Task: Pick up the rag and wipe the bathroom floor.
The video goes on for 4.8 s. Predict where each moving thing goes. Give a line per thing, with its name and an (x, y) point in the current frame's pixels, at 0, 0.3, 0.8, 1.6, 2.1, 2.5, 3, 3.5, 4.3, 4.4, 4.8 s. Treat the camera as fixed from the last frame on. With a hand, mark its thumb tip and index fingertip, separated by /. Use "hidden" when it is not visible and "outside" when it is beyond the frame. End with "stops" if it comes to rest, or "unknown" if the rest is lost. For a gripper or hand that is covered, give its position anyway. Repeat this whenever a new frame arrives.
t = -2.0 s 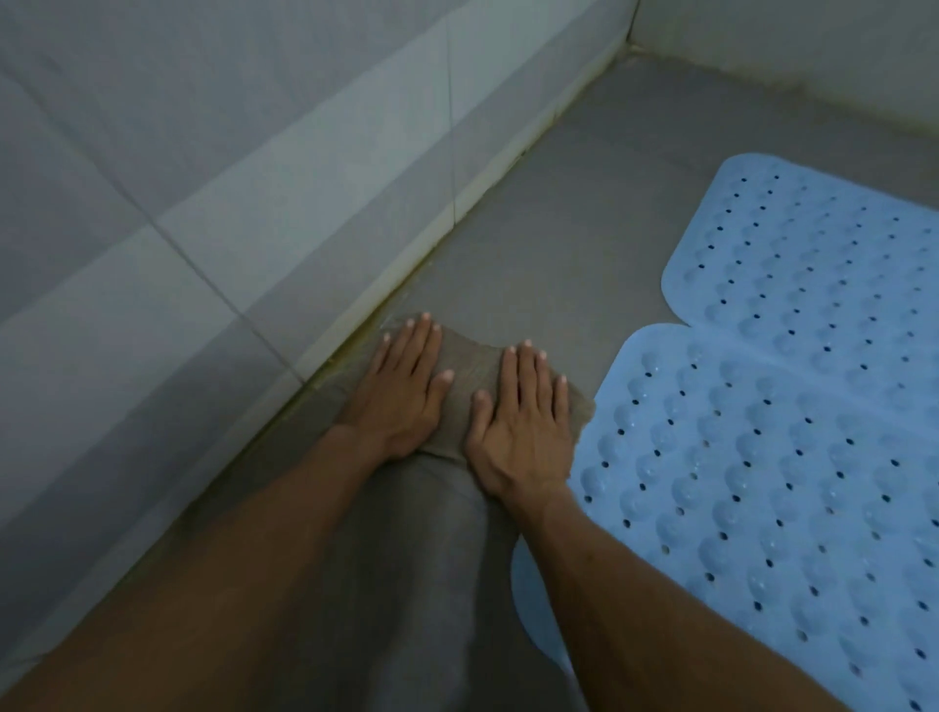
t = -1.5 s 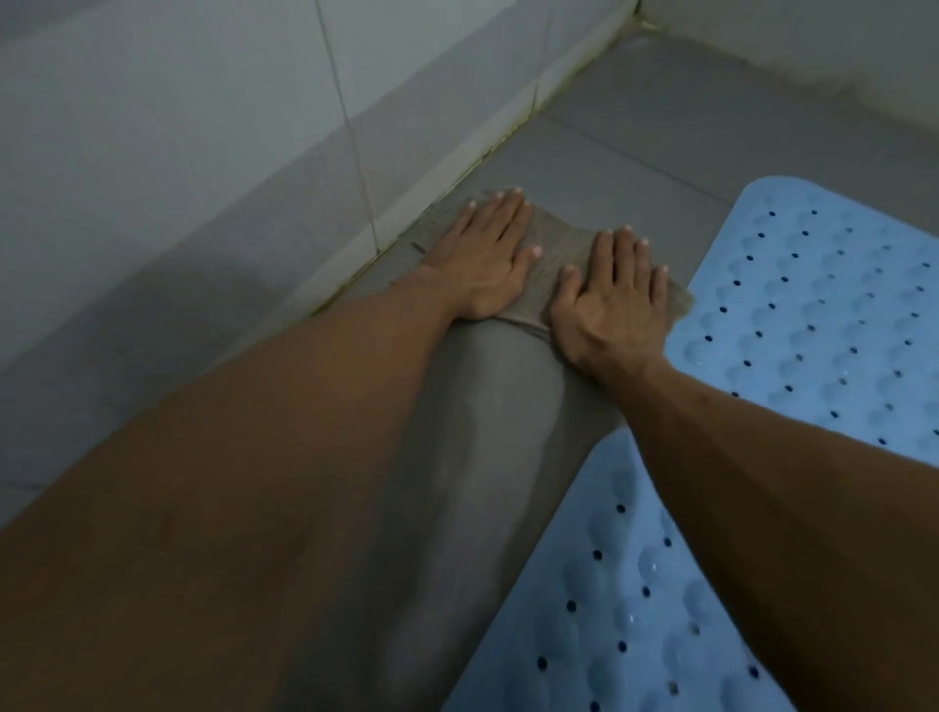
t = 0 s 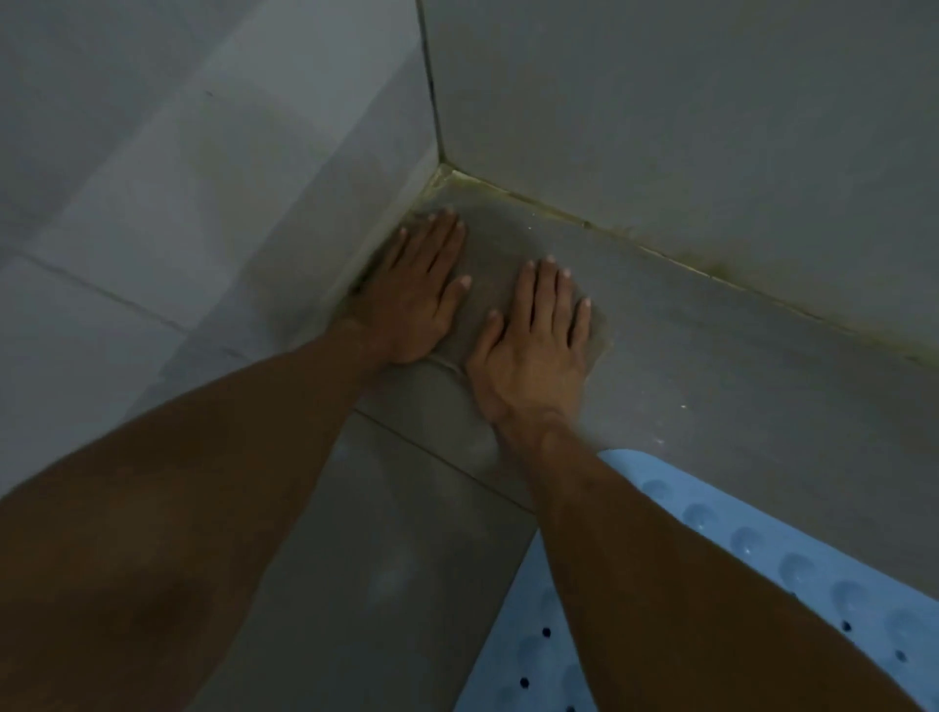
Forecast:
brown cloth rag: (481, 282) (484, 285) (702, 375) outside outside outside outside outside outside outside hidden
left hand: (461, 278)/(452, 230) (462, 268)/(459, 217) (692, 347)/(656, 291) outside outside outside outside outside outside unknown
right hand: (502, 314)/(539, 267) (502, 303)/(541, 257) (746, 385)/(769, 334) outside outside outside outside outside outside unknown

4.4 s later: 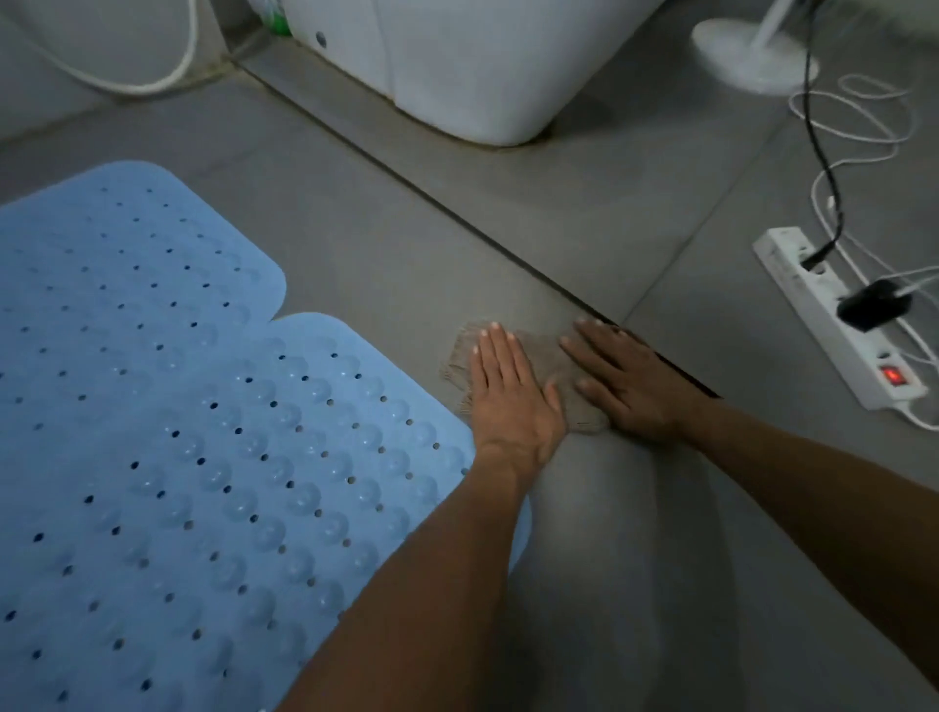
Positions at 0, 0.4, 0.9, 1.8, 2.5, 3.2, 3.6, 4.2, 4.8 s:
brown cloth rag: (546, 377) (630, 479) (627, 633) outside outside hidden hidden hidden hidden
left hand: (546, 375)/(502, 335) (623, 476)/(587, 414) (609, 638)/(598, 548) outside outside unknown
right hand: (584, 380)/(569, 338) (663, 494)/(664, 436) (652, 653)/(681, 588) outside outside unknown

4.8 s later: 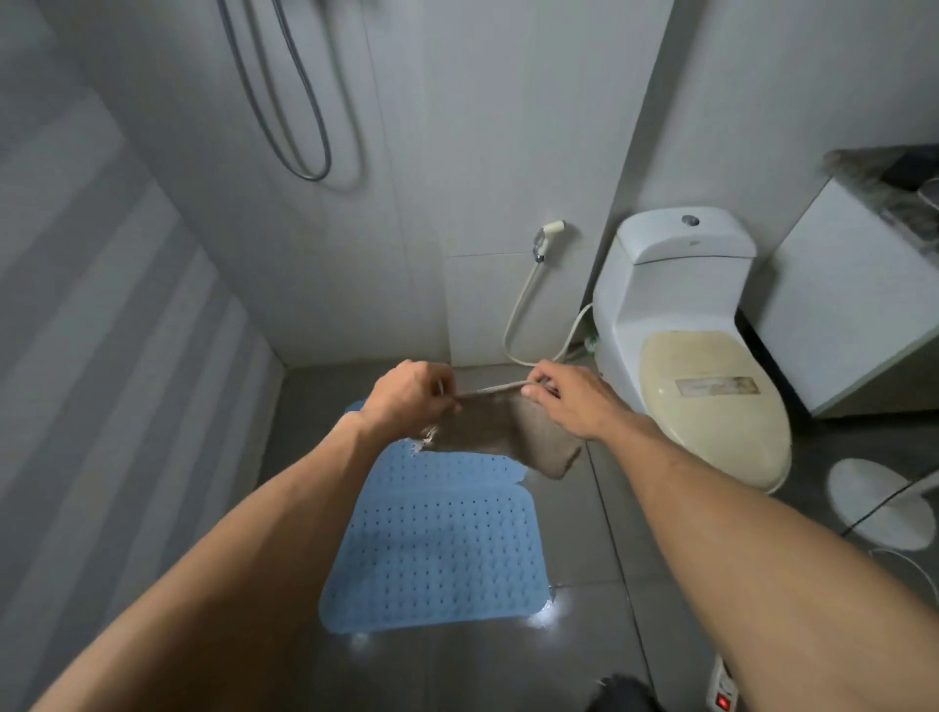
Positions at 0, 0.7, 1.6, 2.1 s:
brown cloth rag: (496, 426) (364, 415) hidden hidden
left hand: (457, 405)/(444, 401) (270, 453)/(276, 434) unknown
right hand: (523, 388)/(531, 391) (366, 342)/(351, 329) unknown

